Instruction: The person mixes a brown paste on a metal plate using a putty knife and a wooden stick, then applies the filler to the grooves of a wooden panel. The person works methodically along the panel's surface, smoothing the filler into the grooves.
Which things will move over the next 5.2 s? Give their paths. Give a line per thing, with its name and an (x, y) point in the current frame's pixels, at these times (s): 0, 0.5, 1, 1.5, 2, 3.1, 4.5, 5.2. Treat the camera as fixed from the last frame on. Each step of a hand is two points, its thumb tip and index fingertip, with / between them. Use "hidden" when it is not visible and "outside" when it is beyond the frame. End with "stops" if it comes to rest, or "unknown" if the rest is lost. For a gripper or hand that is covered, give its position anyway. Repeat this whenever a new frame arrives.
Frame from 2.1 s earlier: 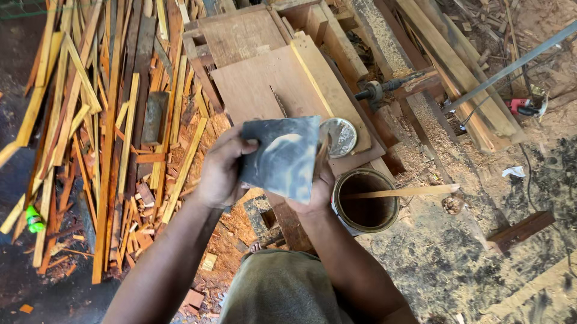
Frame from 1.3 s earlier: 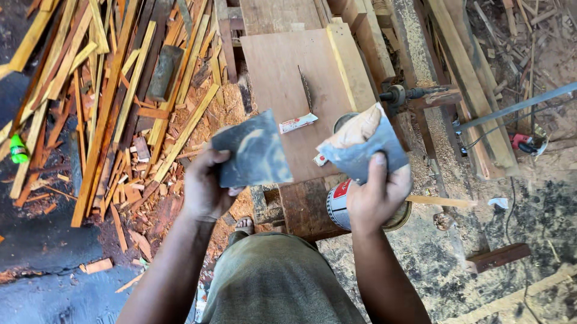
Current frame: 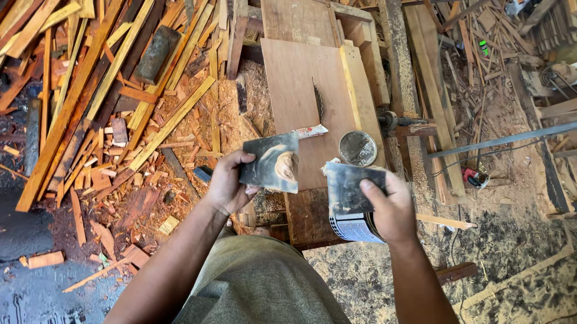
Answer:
square metal mixing plate: (271, 163) (280, 178) (280, 175) (291, 186) (289, 181) (297, 188) (373, 239) (329, 217)
dark metal scraper blade: (353, 187) (357, 170) (325, 198) (313, 190) hidden hidden hidden hidden
left hand: (250, 154)/(260, 155) (258, 174)/(268, 166) (261, 175)/(265, 164) (278, 182)/(287, 173) (270, 177)/(272, 175) (279, 186)/(281, 183) (372, 235)/(377, 221) (342, 215)/(345, 215)
right hand: (361, 182)/(355, 174) (369, 176)/(364, 172) (332, 202)/(328, 199) (328, 198)/(325, 190) (307, 190)/(308, 188) (319, 191)/(325, 191) (418, 303)/(428, 319) (445, 311)/(452, 309)

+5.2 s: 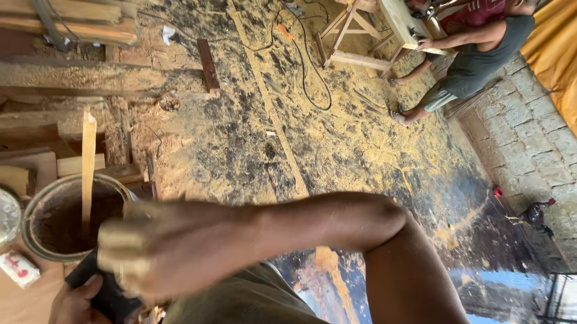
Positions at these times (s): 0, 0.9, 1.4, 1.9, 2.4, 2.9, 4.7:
square metal mixing plate: (104, 286) (93, 287) (86, 320) outside (88, 312) (87, 304) (75, 298)
left hand: (97, 274)/(106, 253) (74, 306)/(91, 268) outside outside outside outside outside/(52, 315)
right hand: (161, 277)/(158, 268) (150, 306)/(156, 292) outside outside outside outside (64, 320)/(65, 310)

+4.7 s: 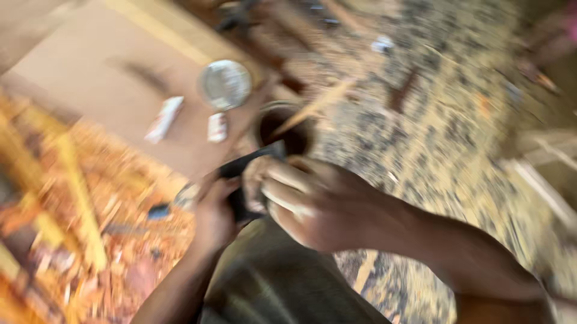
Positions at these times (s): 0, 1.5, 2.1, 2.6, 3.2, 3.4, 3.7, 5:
square metal mixing plate: (250, 183) (204, 178) (200, 195) (167, 187) (224, 177) (223, 177) (223, 177) hidden
dark metal scraper blade: hidden (243, 188) (251, 197) (289, 181) (314, 181) (320, 180) (318, 172) (253, 167)
slit-open white and red hardener tube: (164, 120) (164, 120) (164, 120) (164, 120) (164, 120) (164, 120) (164, 120) (219, 168)
left hand: (226, 187)/(232, 179) (176, 175)/(189, 177) (169, 189)/(186, 187) (147, 193)/(155, 180) (210, 179)/(207, 174) (199, 179)/(197, 173) (175, 128)/(157, 108) (238, 188)/(224, 162)
right hand: (284, 205)/(290, 201) (263, 199)/(234, 190) (252, 182)/(248, 183) (289, 167)/(278, 160) (319, 169)/(311, 163) (324, 168)/(317, 162) (323, 160)/(313, 155) (256, 165)/(254, 158)

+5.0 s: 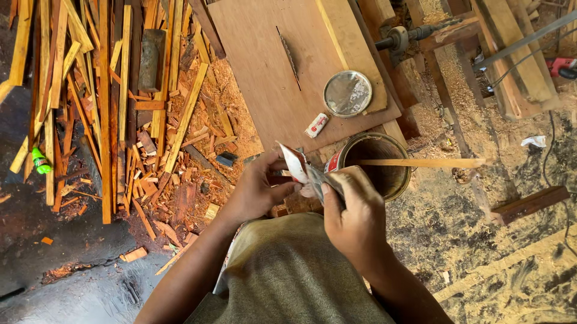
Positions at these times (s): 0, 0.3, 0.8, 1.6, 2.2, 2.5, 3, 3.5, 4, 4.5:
dark metal scraper blade: (323, 183) (310, 191) (316, 194) (314, 191) (316, 181) (316, 185) (318, 191) (321, 192) stops
slit-open white and red hardener tube: (294, 163) (298, 167) (303, 177) (300, 173) (292, 168) (289, 168) (291, 168) (293, 171) (295, 171) (302, 168)
left hand: (298, 189)/(301, 160) (270, 156)/(311, 153) (285, 171)/(326, 163) (280, 158)/(329, 151) (285, 148)/(334, 154) (283, 146)/(336, 156) (288, 144)/(339, 154) (292, 146)/(342, 159) (295, 147)/(343, 158) (289, 141)/(329, 131)
right hand: (327, 182)/(329, 175) (320, 197)/(318, 183) (330, 207)/(323, 190) (323, 191)/(325, 180) (316, 183)/(318, 177) (314, 188)/(315, 181) (316, 192)/(319, 187) (319, 194)/(323, 189) (325, 192)/(329, 188) (328, 192)/(331, 188)

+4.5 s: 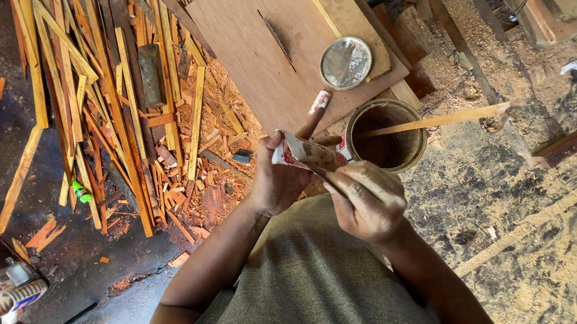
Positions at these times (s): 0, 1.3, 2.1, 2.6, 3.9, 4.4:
dark metal scraper blade: (325, 177) (327, 165) (329, 168) (328, 170) (334, 189) (307, 174)
slit-open white and red hardener tube: (305, 154) (302, 151) (301, 149) (300, 150) (293, 160) (289, 162)
left hand: (276, 132)/(322, 111) (284, 126)/(329, 111) (288, 123)/(337, 119) (293, 124)/(338, 124) (249, 128)/(304, 118) (262, 142)/(311, 122)
right hand: (330, 176)/(332, 171) (327, 167)/(331, 162) (329, 167)/(331, 163) (332, 166)/(334, 163) (341, 186)/(341, 187) (311, 176)/(313, 170)

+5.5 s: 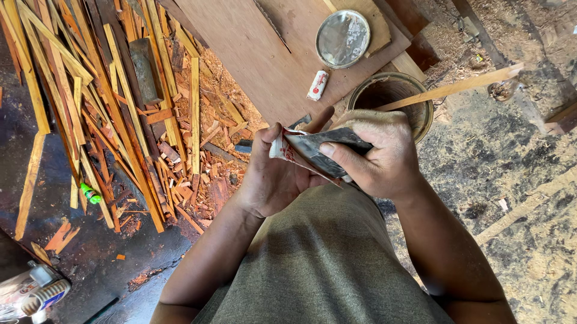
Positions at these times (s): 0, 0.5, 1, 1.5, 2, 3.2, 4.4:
dark metal scraper blade: (326, 150) (326, 150) (323, 154) (329, 153) (376, 169) (337, 142) (333, 145)
slit-open white and red hardener tube: (285, 148) (284, 143) (282, 141) (281, 139) (276, 118) (287, 122) (288, 128)
left hand: (272, 122)/(333, 112) (274, 116)/(328, 132) (274, 120)/(326, 137) (261, 112)/(324, 108) (232, 89)/(300, 79) (264, 106)/(312, 73) (266, 113)/(314, 73)
right hand: (326, 143)/(326, 137) (326, 141)/(327, 136) (323, 146)/(320, 139) (331, 147)/(335, 144) (387, 162)/(384, 154) (342, 129)/(339, 129) (331, 134)/(331, 131)

